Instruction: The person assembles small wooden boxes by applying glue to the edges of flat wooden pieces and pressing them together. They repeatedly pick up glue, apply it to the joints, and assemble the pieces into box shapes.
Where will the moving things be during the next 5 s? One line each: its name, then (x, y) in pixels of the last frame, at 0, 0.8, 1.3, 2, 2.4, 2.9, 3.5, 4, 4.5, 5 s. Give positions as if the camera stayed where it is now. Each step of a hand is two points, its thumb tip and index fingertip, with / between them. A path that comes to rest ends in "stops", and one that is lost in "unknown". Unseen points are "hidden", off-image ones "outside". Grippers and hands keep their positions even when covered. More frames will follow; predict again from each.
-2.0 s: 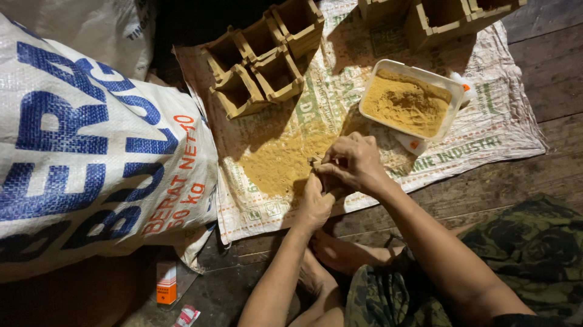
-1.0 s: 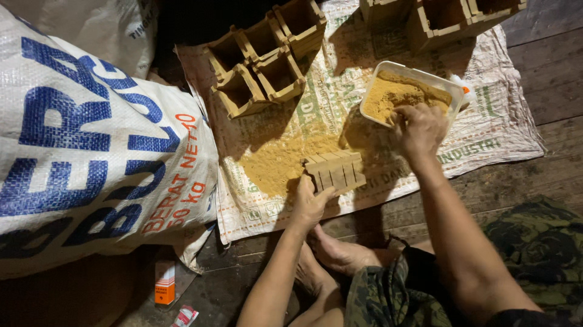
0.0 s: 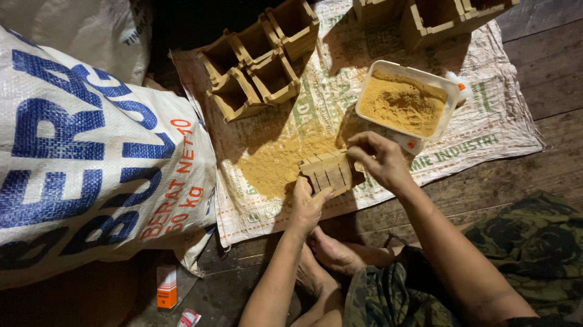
right hand: (346, 153)/(349, 144) (357, 145)/(351, 139) (331, 168)/(340, 154) (391, 120)/(391, 119) (365, 140)/(367, 134) (338, 162)/(341, 152) (360, 127)/(361, 122) (392, 121)/(390, 117) (339, 161)/(343, 155) (340, 154)/(340, 141)

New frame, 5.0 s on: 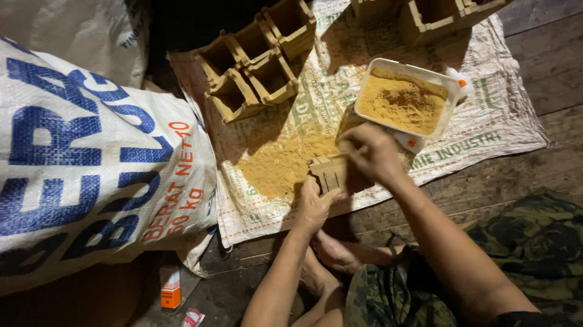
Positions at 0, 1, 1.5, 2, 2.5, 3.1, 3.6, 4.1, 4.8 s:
small white glue bottle: (410, 142) (410, 142) (410, 142) (410, 142) (405, 152) (336, 186) (333, 190) (333, 191) (337, 186)
left hand: (331, 195)/(322, 183) (334, 196)/(331, 176) (328, 203)/(329, 179) (318, 194)/(308, 183) (317, 188)/(308, 174) (289, 186)/(309, 163) (292, 187)/(312, 168) (289, 192)/(308, 175) (289, 187)/(314, 189)
right hand: (339, 154)/(339, 141) (328, 164)/(333, 160) (322, 165)/(328, 156) (410, 151)/(417, 152) (402, 160)/(411, 149) (348, 190)/(344, 182) (338, 192)/(335, 185) (338, 194)/(336, 187) (344, 190)/(342, 184)

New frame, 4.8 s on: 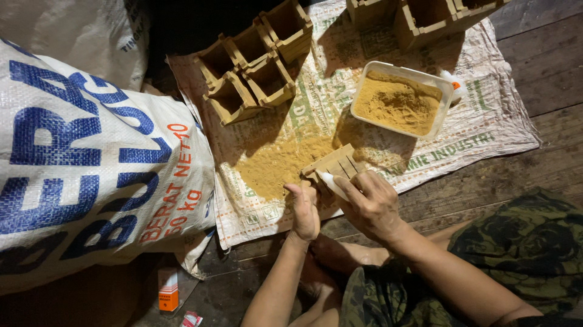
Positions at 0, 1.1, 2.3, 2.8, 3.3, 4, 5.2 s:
small slatted wooden box: (332, 169) (329, 174) (321, 168) (283, 153) (295, 169) (314, 172) (308, 172)
small white glue bottle: (332, 184) (353, 173) (396, 146) (401, 146) (398, 143) (392, 143) (392, 143)
left hand: (286, 187)/(311, 190) (283, 190)/(306, 201) (323, 196)/(312, 179) (295, 179)/(293, 177) (272, 168)/(279, 170) (275, 176)/(288, 168) (295, 174)/(294, 169)
right hand: (340, 190)/(338, 183) (360, 176)/(358, 173) (399, 158)/(405, 147) (404, 158)/(409, 147) (397, 153)/(409, 140) (341, 182)/(339, 160) (388, 111)/(389, 110)

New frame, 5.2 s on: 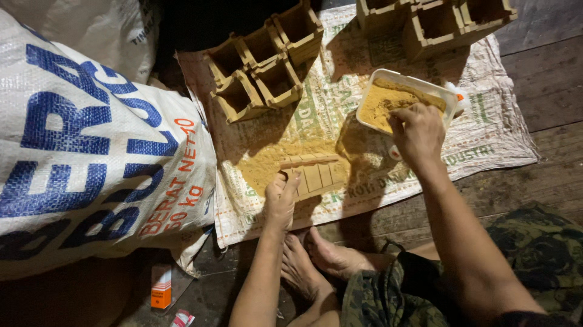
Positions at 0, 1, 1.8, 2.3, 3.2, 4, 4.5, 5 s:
small slatted wooden box: (312, 174) (310, 165) (313, 161) (309, 160) (312, 160) (315, 157) (321, 158) (324, 164)
left hand: (299, 175)/(298, 171) (294, 168)/(293, 160) (299, 175)/(297, 167) (293, 175)/(289, 166) (294, 175)/(292, 167) (298, 168)/(296, 158) (299, 160)/(299, 151) (294, 161)/(306, 160)
right hand: (394, 118)/(395, 118) (343, 177)/(346, 163) (339, 172)/(346, 155) (341, 174)/(330, 169) (362, 150)/(360, 152) (331, 184)/(325, 169) (332, 185)/(329, 169) (400, 120)/(397, 114)

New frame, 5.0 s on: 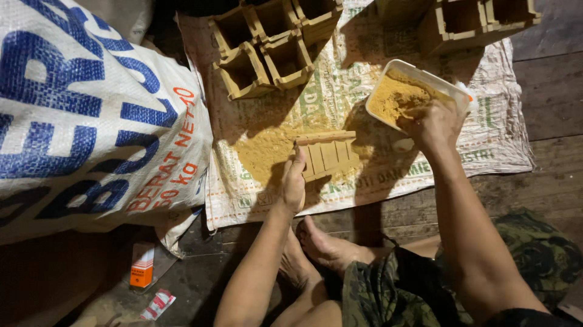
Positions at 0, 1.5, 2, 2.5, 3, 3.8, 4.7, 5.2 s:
left hand: (296, 148)/(308, 148) (301, 147)/(309, 143) (306, 145)/(311, 142) (307, 143)/(317, 159) (286, 148)/(306, 143) (301, 141)/(307, 135) (293, 144)/(302, 135) (294, 143)/(302, 135)
right hand: (407, 116)/(405, 110) (335, 169)/(349, 135) (322, 181)/(339, 140) (371, 116)/(381, 109) (395, 114)/(397, 115) (324, 172)/(334, 160) (324, 160)/(335, 150) (350, 149)/(368, 129)

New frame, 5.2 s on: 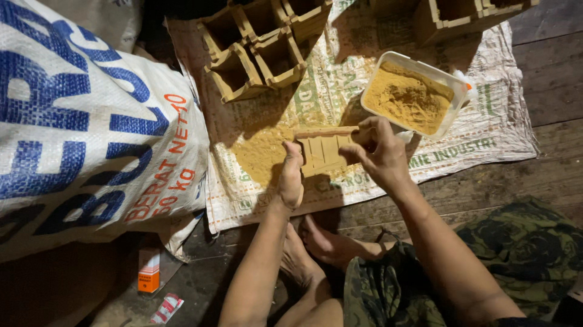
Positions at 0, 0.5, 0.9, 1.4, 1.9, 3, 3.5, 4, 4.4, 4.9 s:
right hand: (345, 147)/(362, 126) (399, 108)/(411, 112) (343, 164)/(342, 161) (329, 159)/(346, 138) (328, 157)/(346, 134) (337, 165)/(341, 160) (321, 161)/(336, 152) (331, 153)/(340, 149) (312, 164)/(331, 146) (407, 114)/(418, 117)

